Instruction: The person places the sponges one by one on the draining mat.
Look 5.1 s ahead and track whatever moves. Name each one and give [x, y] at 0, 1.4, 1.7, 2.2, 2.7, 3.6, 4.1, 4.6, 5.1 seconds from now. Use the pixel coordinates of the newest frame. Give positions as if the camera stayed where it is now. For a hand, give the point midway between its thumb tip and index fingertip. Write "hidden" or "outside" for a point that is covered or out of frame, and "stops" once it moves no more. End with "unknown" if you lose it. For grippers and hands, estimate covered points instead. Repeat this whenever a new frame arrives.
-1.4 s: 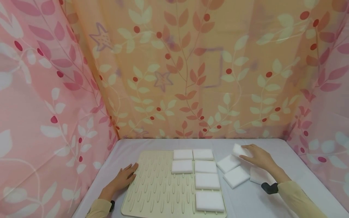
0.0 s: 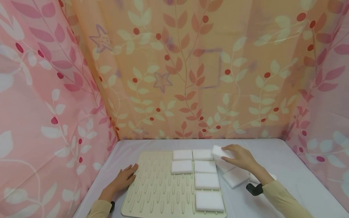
white rectangular sponge: [221, 153] [193, 165] [188, 167] [180, 175] [179, 179] stops
right hand: [222, 155] [192, 166] [187, 170] [178, 177] [177, 181] [178, 181] [179, 181] [182, 179] [191, 171]

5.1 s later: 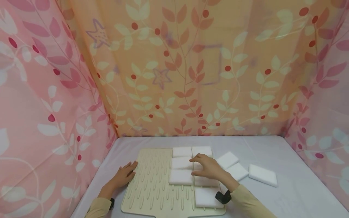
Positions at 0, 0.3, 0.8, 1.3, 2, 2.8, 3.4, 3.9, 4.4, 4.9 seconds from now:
white rectangular sponge: [263, 175] [263, 175] [263, 175] [263, 175] [263, 175] [263, 175] [263, 175] [265, 174] [264, 172] [256, 168]
right hand: [190, 169] [198, 165] [210, 163] [221, 163] [236, 164] [253, 171] [263, 176] [267, 176] [266, 173] [258, 168]

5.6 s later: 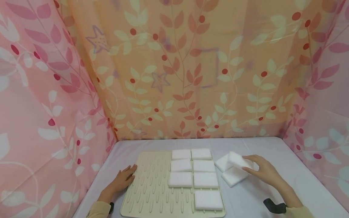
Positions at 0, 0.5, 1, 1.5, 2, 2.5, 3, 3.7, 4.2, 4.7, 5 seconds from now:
white rectangular sponge: [241, 162] [231, 161] [221, 163] [209, 166] [199, 172] [189, 180] [181, 190] [179, 197] stops
right hand: [244, 164] [234, 163] [223, 165] [211, 168] [201, 174] [190, 182] [181, 191] [179, 198] [180, 200] [184, 193] [191, 184]

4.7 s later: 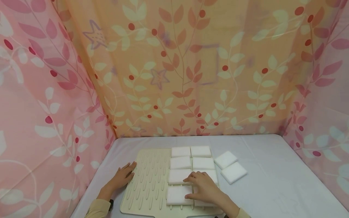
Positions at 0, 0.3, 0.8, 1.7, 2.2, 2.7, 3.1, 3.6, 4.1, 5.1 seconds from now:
white rectangular sponge: [226, 159] [226, 159] [226, 159] [226, 159] [226, 159] [226, 159] [226, 159] [225, 158] [224, 156] [220, 150]
right hand: [184, 191] [191, 182] [207, 168] [225, 159] [227, 159] [225, 159] [225, 159] [226, 159] [226, 157] [222, 152]

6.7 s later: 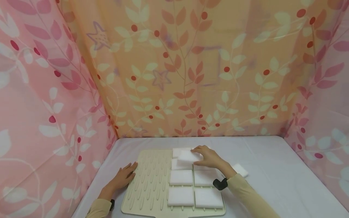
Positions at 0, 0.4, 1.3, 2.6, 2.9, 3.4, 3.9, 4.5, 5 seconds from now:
white rectangular sponge: [189, 156] [181, 157] [168, 159] [158, 164] stops
right hand: [192, 159] [184, 160] [171, 162] [160, 166] [161, 167] [163, 165] [173, 161] [184, 158] [193, 157]

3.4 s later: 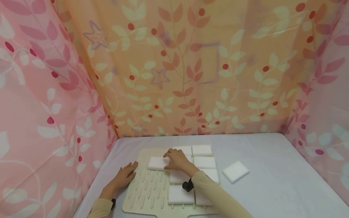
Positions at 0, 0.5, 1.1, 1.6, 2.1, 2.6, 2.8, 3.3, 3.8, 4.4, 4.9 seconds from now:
right hand: [163, 164] [173, 160] [184, 157] [192, 156] [202, 157] [216, 159] [220, 160] [231, 165] [235, 170] [239, 171] [237, 168]

